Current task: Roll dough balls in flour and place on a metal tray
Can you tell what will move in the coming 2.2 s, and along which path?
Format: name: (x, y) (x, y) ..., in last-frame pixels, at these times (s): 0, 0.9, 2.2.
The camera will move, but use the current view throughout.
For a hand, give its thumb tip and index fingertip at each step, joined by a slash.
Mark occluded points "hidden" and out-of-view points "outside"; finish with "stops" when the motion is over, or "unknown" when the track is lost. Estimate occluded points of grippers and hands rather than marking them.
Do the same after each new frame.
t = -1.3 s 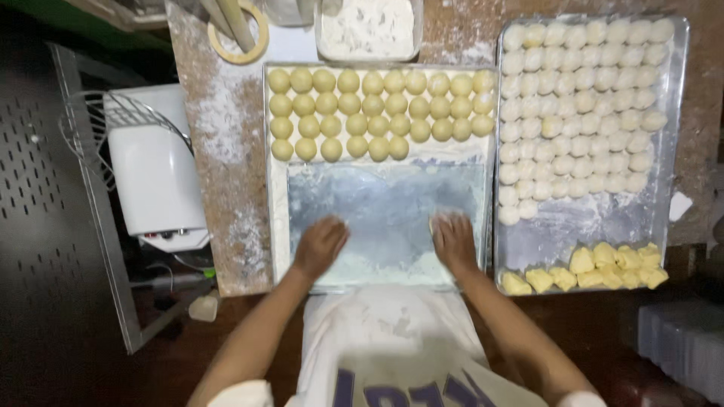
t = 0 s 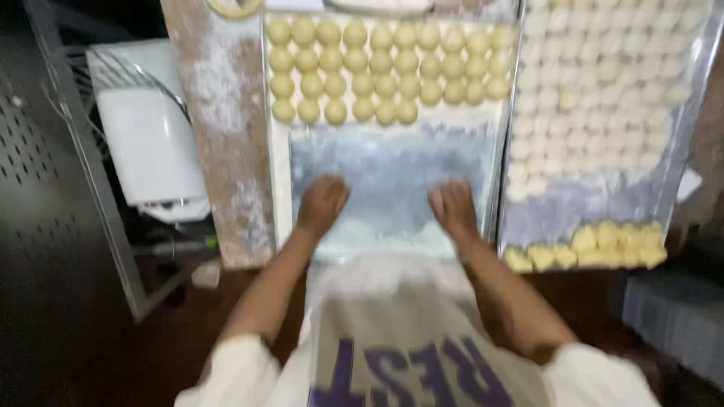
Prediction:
yellow dough ball: (335, 196) (367, 202) (383, 244)
yellow dough ball: (442, 200) (412, 208) (428, 255)
left hand: (355, 206)/(352, 202) (374, 202)/(372, 198) (382, 225)/(380, 222)
right hand: (425, 208)/(431, 210) (416, 205)/(420, 203) (418, 239)/(424, 242)

